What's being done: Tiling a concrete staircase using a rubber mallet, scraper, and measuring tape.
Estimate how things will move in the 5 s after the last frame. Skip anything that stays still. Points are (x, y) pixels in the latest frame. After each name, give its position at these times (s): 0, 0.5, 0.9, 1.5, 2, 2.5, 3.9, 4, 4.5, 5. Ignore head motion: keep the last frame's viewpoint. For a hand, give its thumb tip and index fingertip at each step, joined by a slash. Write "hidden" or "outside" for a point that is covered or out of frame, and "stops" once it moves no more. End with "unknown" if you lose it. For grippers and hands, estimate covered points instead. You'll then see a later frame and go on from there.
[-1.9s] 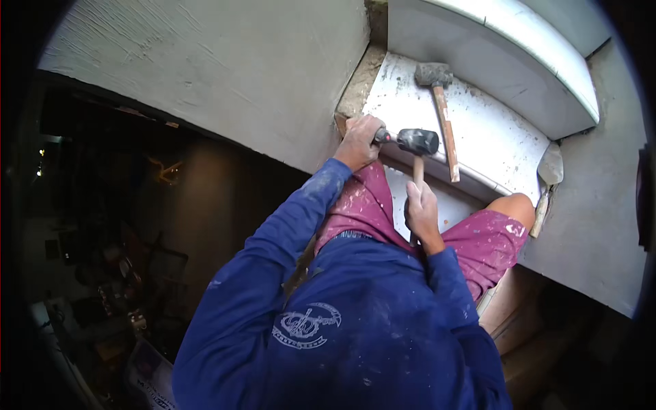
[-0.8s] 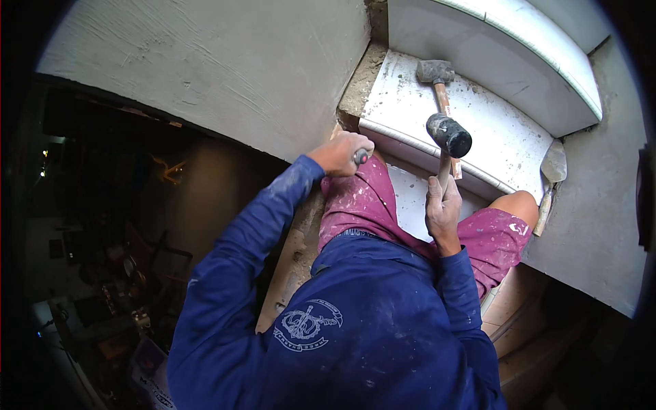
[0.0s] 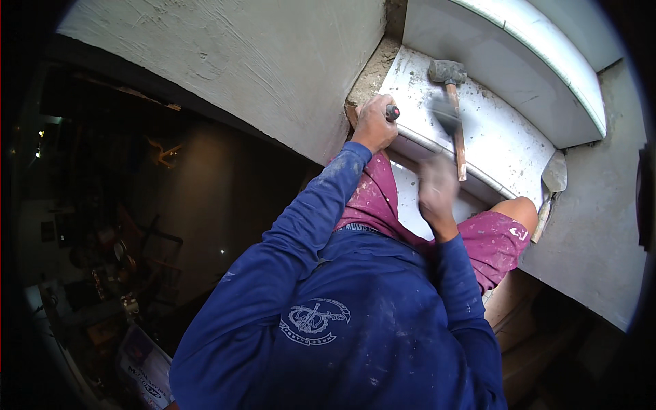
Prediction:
black rubber mallet: (445, 120) (484, 115) (461, 135) (447, 138) (461, 143) (415, 134) (500, 170) (502, 195) (413, 135) (398, 122)
rusty scraper with grey and red handle: (391, 113) (377, 109) (354, 117) (337, 151) (361, 132) (367, 111) (379, 130) (381, 125) (377, 118) (378, 111)
left hand: (389, 116)/(391, 111) (376, 115)/(377, 111) (363, 110)/(360, 112) (351, 147)/(349, 145) (372, 124)/(364, 121) (379, 109)/(371, 108) (397, 128)/(386, 125) (398, 122)/(387, 120) (391, 113)/(385, 111) (394, 105)/(386, 104)
right hand: (424, 163)/(425, 158) (443, 154)/(440, 147) (444, 166)/(444, 166) (436, 170)/(437, 182) (437, 178)/(436, 177) (405, 163)/(409, 168) (447, 182)/(445, 183) (449, 191)/(444, 192) (407, 171)/(407, 175) (397, 160)/(398, 169)

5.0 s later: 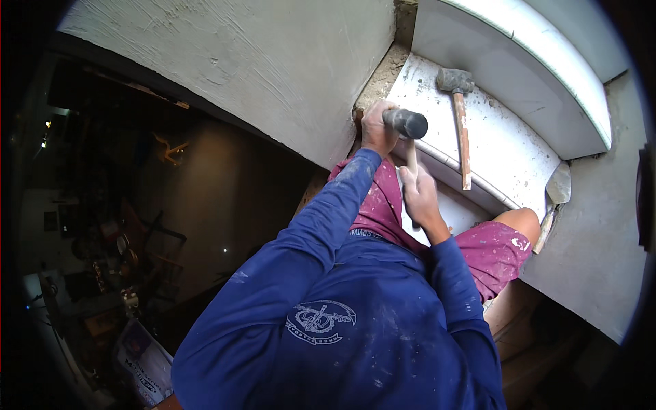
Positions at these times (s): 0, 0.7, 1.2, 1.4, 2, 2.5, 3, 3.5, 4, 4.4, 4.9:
black rubber mallet: (407, 129) (495, 132) (509, 182) (422, 127) (422, 132) (504, 120) (480, 151) (475, 150) (463, 148) (546, 139) (544, 158)
rusty scraper with grey and red handle: (387, 117) (387, 125) (393, 114) (394, 127) (389, 117) (390, 113) (387, 112) (401, 137) (428, 166) (524, 151) (519, 178)
left hand: (404, 111)/(395, 111) (402, 118)/(395, 116) (404, 114)/(398, 105) (407, 126)/(400, 124) (402, 123)/(395, 119) (403, 112)/(394, 112) (397, 109)/(391, 108) (413, 138)/(406, 134) (454, 167)/(457, 157) (359, 158)/(360, 155) (378, 170)/(371, 161)
right hand: (405, 167)/(405, 176) (467, 169)/(457, 178) (458, 185)/(443, 186) (420, 164)/(419, 175) (421, 175)/(421, 178) (477, 161)/(465, 172) (435, 171)/(425, 175) (453, 181)/(448, 193) (445, 192)/(441, 186) (529, 161)/(521, 166) (524, 184)/(516, 190)

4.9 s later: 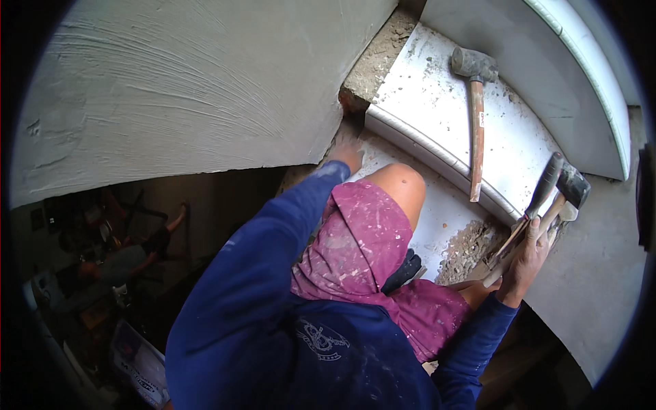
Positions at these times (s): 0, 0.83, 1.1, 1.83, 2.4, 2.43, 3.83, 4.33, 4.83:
black rubber mallet: (568, 190) (561, 177) (443, 196) (485, 86) (523, 138) (530, 141) (553, 124) (463, 72) (519, 117)
grey cement-crusted mallet: (476, 82) (476, 82) (476, 82) (465, 59) (503, 108) (508, 112) (522, 131) stops
rusty scraper with grey and red handle: (535, 205) (507, 192) (401, 231) (400, 113) (406, 47) (407, 47) (410, 32) (396, 35) (410, 37)
left hand: (362, 153)/(354, 141) (302, 233)/(304, 223) (356, 193)/(374, 203) (403, 118)/(406, 110) (407, 37)/(413, 45) (406, 34)/(413, 43) outside/(412, 10) (402, 0)/(402, 12) (412, 10)/(411, 20)
right hand: (540, 216)/(528, 215) (512, 209)/(499, 211) (432, 245)/(441, 233) (473, 137)/(483, 140) (537, 171)/(539, 170) (539, 175)/(543, 175) (499, 137)/(466, 136) (428, 108)/(408, 129) (469, 133)/(441, 144)

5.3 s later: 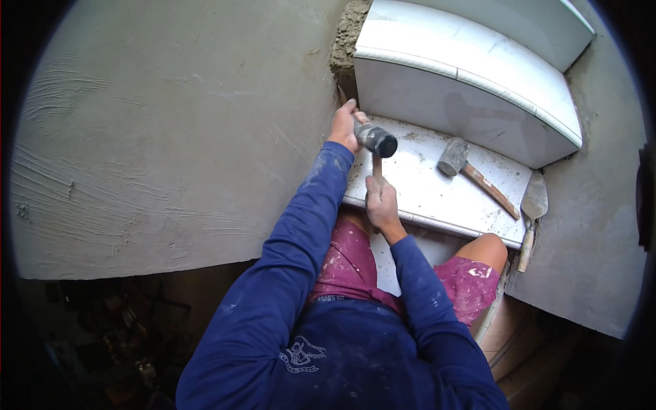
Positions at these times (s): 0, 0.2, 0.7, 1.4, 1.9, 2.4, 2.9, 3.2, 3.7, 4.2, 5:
black rubber mallet: (377, 146) (401, 155) (373, 135) (357, 161) (387, 170) (421, 174) (421, 168) stops
rusty scraper with grey and red handle: (352, 115) (353, 121) (343, 110) (337, 97) (343, 114) (375, 184) (374, 182) (335, 200) (346, 194) (344, 166) (447, 174)
left hand: (351, 98)/(352, 107) (349, 94)/(350, 104) (341, 81)/(342, 94) (336, 66)/(337, 76) (353, 100)/(352, 113) (383, 192)/(382, 189) (375, 192)/(377, 185) (336, 200)/(341, 199) (354, 190)/(356, 190) (355, 165)/(360, 164) (369, 118)/(361, 111)
right hand: (374, 182)/(374, 186) (380, 184)/(376, 193) (371, 175)/(368, 171) (351, 174)/(352, 167) (384, 198)/(386, 196) (440, 203)/(445, 200) (430, 200)/(436, 189) (385, 224)/(389, 213) (380, 222)/(382, 211) (362, 182)/(360, 176) (465, 196)/(458, 191)

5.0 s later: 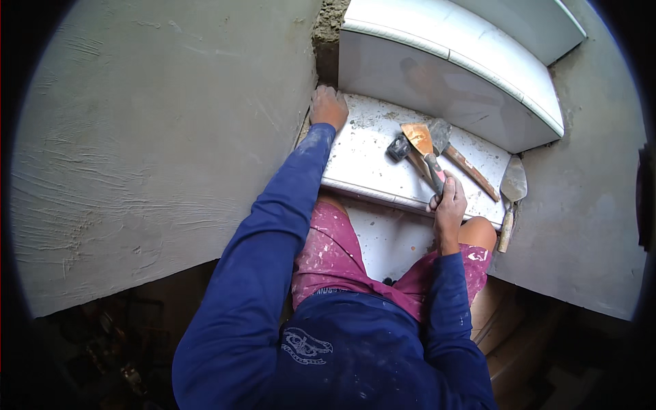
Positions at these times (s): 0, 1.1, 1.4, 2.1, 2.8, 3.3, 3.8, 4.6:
rusty scraper with grey and red handle: (428, 156) (422, 145) (357, 111) (323, 125) (313, 162) (327, 97) (313, 150) (303, 185)
left hand: (340, 97)/(331, 90) (329, 127)/(326, 113) (331, 139)/(330, 127) (300, 173)/(305, 165) (298, 166)/(312, 160) (298, 167)/(306, 159) (295, 170)/(304, 160) (299, 165)/(305, 156)
right hand: (449, 179)/(440, 173) (431, 169)/(430, 166) (373, 125)/(378, 111) (330, 132)/(339, 132) (326, 180)/(325, 164) (334, 95)/(342, 92) (324, 140)/(331, 139) (317, 195)/(318, 178)

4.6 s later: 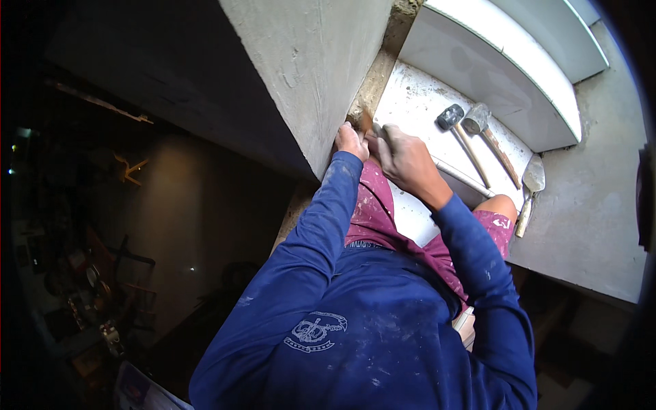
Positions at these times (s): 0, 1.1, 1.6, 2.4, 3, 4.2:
rusty scraper with grey and red handle: (370, 125) (393, 88) (378, 116) (388, 93) (404, 79) (403, 69)
right hand: (382, 136)/(384, 122) (404, 100)/(407, 98) (391, 122)/(390, 120) (393, 105)/(394, 104) (411, 87)/(415, 87) (416, 69)/(419, 76)

